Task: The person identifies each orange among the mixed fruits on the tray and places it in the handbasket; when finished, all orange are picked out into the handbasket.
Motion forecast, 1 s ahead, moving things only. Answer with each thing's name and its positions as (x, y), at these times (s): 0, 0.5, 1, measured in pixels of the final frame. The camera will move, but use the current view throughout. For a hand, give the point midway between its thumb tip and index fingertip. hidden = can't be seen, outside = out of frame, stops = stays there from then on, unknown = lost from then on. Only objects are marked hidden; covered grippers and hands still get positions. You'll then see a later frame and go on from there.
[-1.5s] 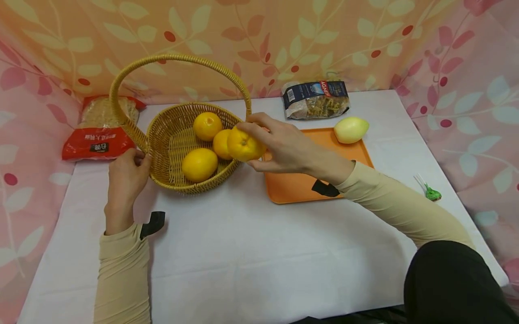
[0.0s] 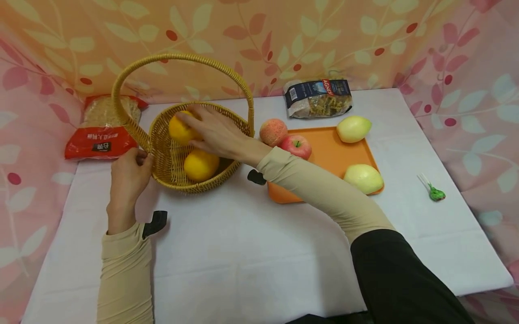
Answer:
orange: (184, 128) (182, 135) (175, 140)
right hand: (180, 129) (175, 135) (184, 141)

